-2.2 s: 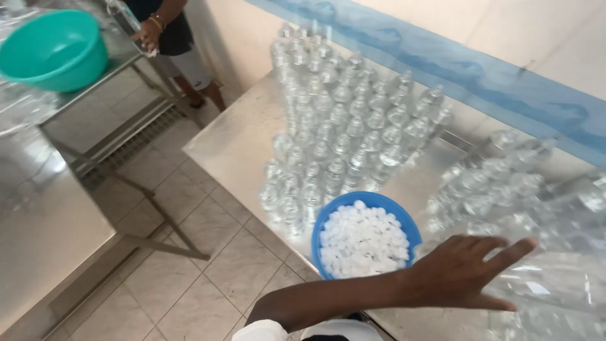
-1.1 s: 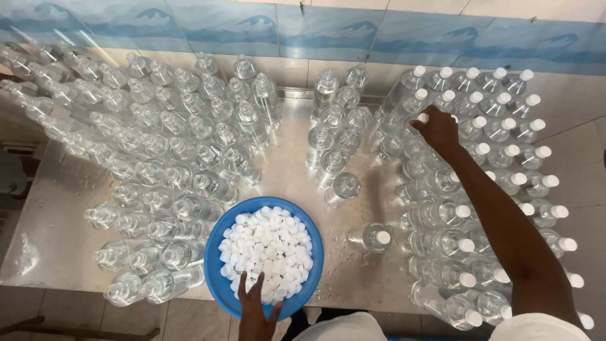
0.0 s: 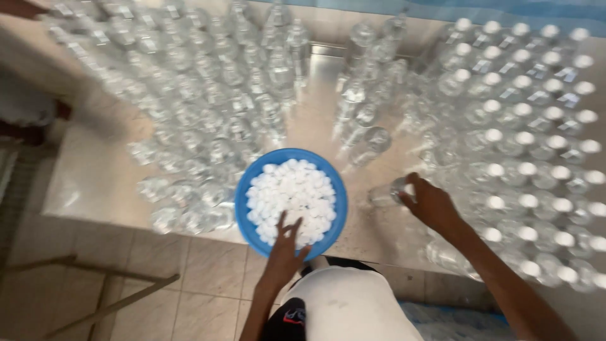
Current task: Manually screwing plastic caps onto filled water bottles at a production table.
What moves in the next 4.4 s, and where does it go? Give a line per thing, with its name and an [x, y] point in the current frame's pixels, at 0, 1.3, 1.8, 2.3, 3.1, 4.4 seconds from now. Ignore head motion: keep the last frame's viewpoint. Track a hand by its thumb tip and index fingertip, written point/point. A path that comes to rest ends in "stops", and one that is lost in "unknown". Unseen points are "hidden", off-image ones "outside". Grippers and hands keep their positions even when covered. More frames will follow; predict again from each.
clear water bottle with white cap: [392, 192] [267, 259] [269, 263] [261, 261] [267, 300] [374, 225]
left hand: [312, 245]/[302, 218] [264, 251]/[288, 239] [272, 253]/[292, 245] [266, 253]/[287, 241] [269, 310]/[292, 281] [368, 243]/[354, 203]

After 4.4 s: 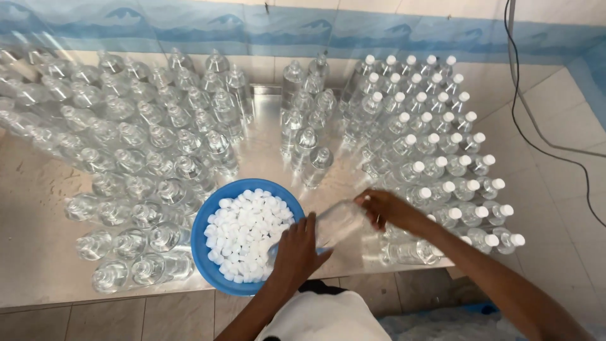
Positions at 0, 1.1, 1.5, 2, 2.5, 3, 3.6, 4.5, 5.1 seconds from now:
clear water bottle with white cap: [331, 225] [365, 132] [362, 135] [362, 135] [362, 135] [362, 135] [362, 135] hidden hidden
left hand: [333, 250]/[312, 214] [273, 293]/[259, 266] [274, 295]/[261, 269] [276, 291]/[264, 270] [279, 288]/[265, 266] [277, 296]/[265, 269] [276, 294]/[262, 265] [256, 239]/[233, 227] [257, 241]/[234, 226]
right hand: [362, 202]/[356, 207] [370, 122]/[378, 120] [362, 153]/[356, 126] [375, 133]/[363, 122] [351, 165]/[351, 141] [279, 249]/[284, 228] [270, 240]/[273, 216] [255, 230]/[265, 198] [256, 227]/[266, 199]

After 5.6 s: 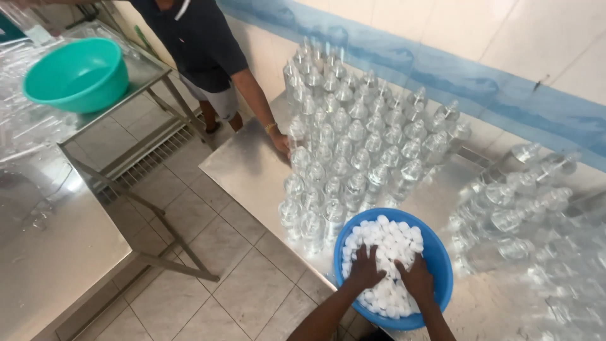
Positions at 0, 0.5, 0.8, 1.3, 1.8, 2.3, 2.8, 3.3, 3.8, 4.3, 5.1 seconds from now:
left hand: [387, 272]/[375, 244] [388, 273]/[377, 244] [389, 273]/[378, 245] [387, 271]/[377, 246] [388, 274]/[376, 245] [388, 274]/[377, 245] [389, 272]/[378, 244] [389, 271]/[377, 243] [388, 271]/[376, 243] [387, 271]/[377, 242] [368, 255]/[344, 245]
right hand: [394, 259]/[418, 247] [396, 260]/[418, 245] [397, 260]/[420, 244] [396, 256]/[419, 248] [396, 261]/[415, 246] [394, 260]/[417, 246] [397, 259]/[417, 246] [395, 259]/[416, 244] [395, 258]/[414, 245] [396, 258]/[417, 246] [405, 279]/[407, 278]

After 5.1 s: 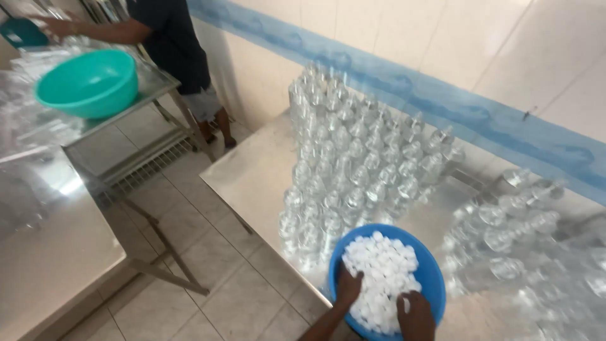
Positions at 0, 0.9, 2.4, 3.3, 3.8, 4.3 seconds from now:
handful of white caps: hidden hidden hidden [380, 262] [369, 260] [367, 275]
left hand: [364, 265]/[340, 255] [347, 244]/[357, 254] [371, 266]/[370, 265] [387, 247]/[385, 247] [375, 244]/[373, 244] [373, 256]/[376, 254]
right hand: [400, 292]/[402, 291] [395, 289]/[399, 292] [394, 275]/[412, 264] [389, 269]/[389, 259] [390, 270]/[390, 261] [374, 265]/[379, 264]

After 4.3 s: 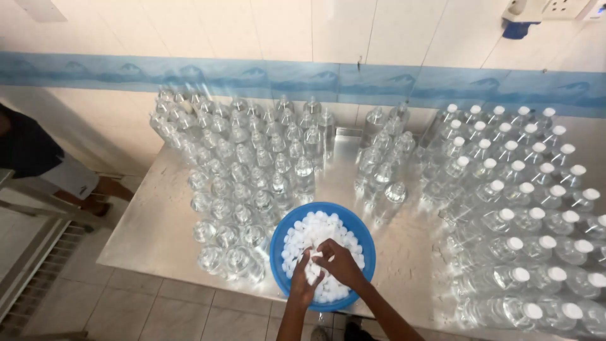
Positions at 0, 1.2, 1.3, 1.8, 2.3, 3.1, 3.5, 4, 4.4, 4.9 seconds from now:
handful of white caps: [312, 269] [314, 281] [321, 275] [322, 258] [325, 260] [335, 266] [326, 265] [318, 273] [315, 276] [308, 282]
white plastic bottle cap: [316, 255] [410, 103] [403, 106] [405, 109] hidden hidden [395, 100] stops
white plastic bottle cap: hidden hidden hidden hidden hidden [337, 243] [343, 216] [360, 196] [381, 168] [377, 110]
left hand: [309, 250]/[313, 245] [307, 257]/[311, 260] [313, 254]/[317, 256] [316, 236]/[321, 240] [315, 236]/[324, 238] [331, 240]/[344, 244] [325, 241]/[336, 243] [318, 250]/[324, 252] [317, 256]/[317, 258] [312, 268]/[314, 270]
right hand: [313, 258]/[318, 254] [402, 107]/[406, 101] [395, 111]/[401, 106] [401, 108]/[402, 105] [385, 120]/[380, 116] [339, 245]/[335, 243] [346, 223]/[339, 215] [359, 205]/[351, 194] [379, 174]/[374, 162] [372, 114]/[372, 107]

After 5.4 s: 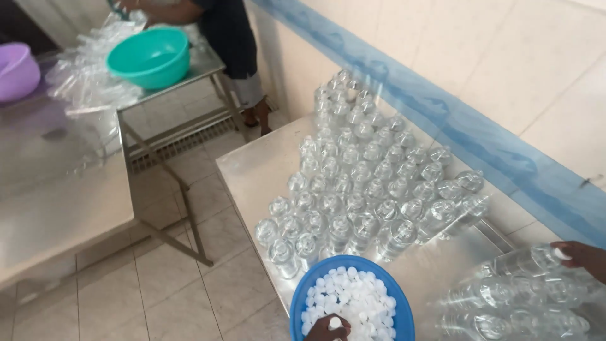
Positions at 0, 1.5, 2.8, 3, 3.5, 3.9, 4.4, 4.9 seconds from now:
handful of white caps: [335, 328] outside outside outside outside outside outside outside
white plastic bottle cap: hidden hidden [591, 291] [575, 274] [575, 288] [573, 286] [569, 283] [569, 283]
white plastic bottle cap: hidden hidden hidden hidden hidden hidden [368, 338] [415, 324]
left hand: [350, 324]/[349, 326] [360, 324]/outside [337, 321]/[341, 329] [340, 322]/[344, 329] [346, 328]/[347, 338] [356, 326]/[357, 335] [364, 315]/[380, 336] [350, 329]/[359, 329]

